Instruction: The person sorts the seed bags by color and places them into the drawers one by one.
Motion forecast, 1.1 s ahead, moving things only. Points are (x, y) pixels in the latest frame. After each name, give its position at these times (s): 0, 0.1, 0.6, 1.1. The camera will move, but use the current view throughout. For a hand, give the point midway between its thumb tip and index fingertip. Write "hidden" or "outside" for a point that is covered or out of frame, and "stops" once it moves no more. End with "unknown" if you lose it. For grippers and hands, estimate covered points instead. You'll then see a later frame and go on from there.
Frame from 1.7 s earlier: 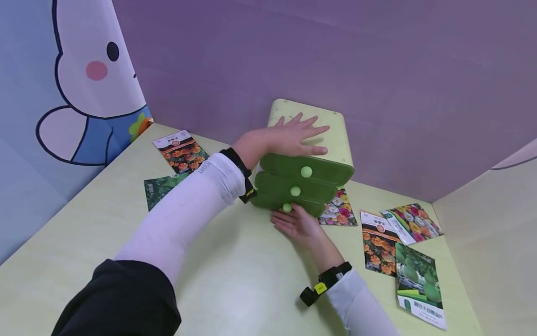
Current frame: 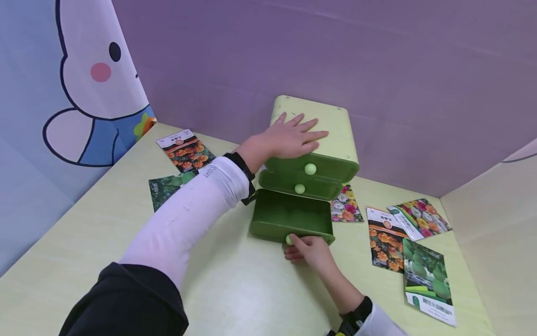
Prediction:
green bottom drawer: (292, 218) (292, 220) (292, 227) (292, 229)
right hand: (284, 237) (284, 240) (286, 252) unknown

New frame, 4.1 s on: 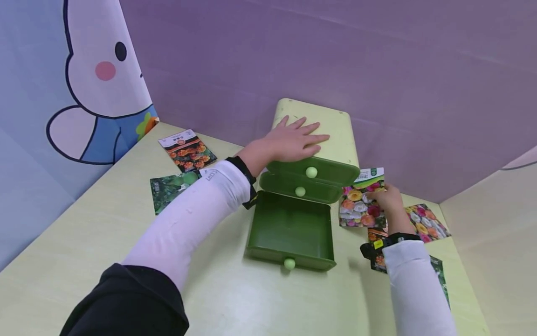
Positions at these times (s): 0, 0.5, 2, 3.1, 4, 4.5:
multicolored flower seed packet: (362, 199) (389, 195) (319, 208) (297, 242) (296, 226) (296, 225)
multicolored flower seed packet: (426, 224) (426, 224) (426, 224) (426, 224) (426, 224) (413, 218)
right hand: (366, 187) (390, 185) (323, 200) (367, 196) (421, 216) (421, 222)

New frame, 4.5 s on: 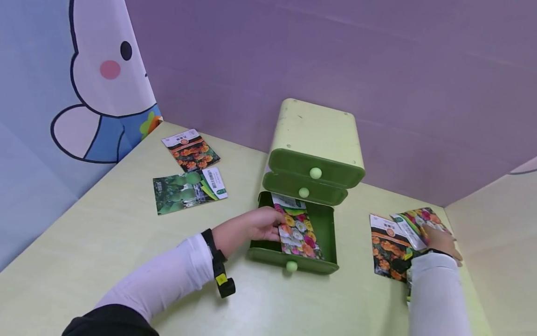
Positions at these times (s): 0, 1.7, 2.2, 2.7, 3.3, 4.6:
multicolored flower seed packet: (419, 225) hidden hidden (413, 185) (331, 204) (300, 205)
left hand: (285, 218) (281, 202) (274, 190) (277, 169) (289, 184) (283, 192)

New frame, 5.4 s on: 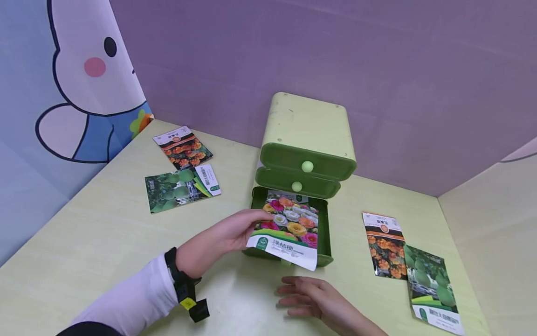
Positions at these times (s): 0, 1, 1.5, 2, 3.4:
left hand: (274, 215) (281, 207) (285, 209) (279, 203) unknown
right hand: (285, 273) (279, 258) stops

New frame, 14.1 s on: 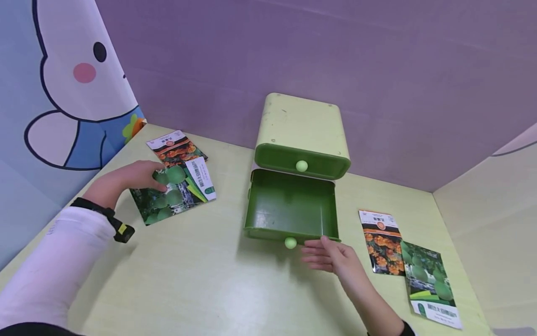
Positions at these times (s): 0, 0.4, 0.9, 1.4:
green gourd seed packet: (174, 189) (186, 154) (212, 145) (266, 170)
left hand: (172, 178) (178, 154) (202, 147) (248, 168)
right hand: (307, 235) (330, 215) (329, 193) (311, 190)

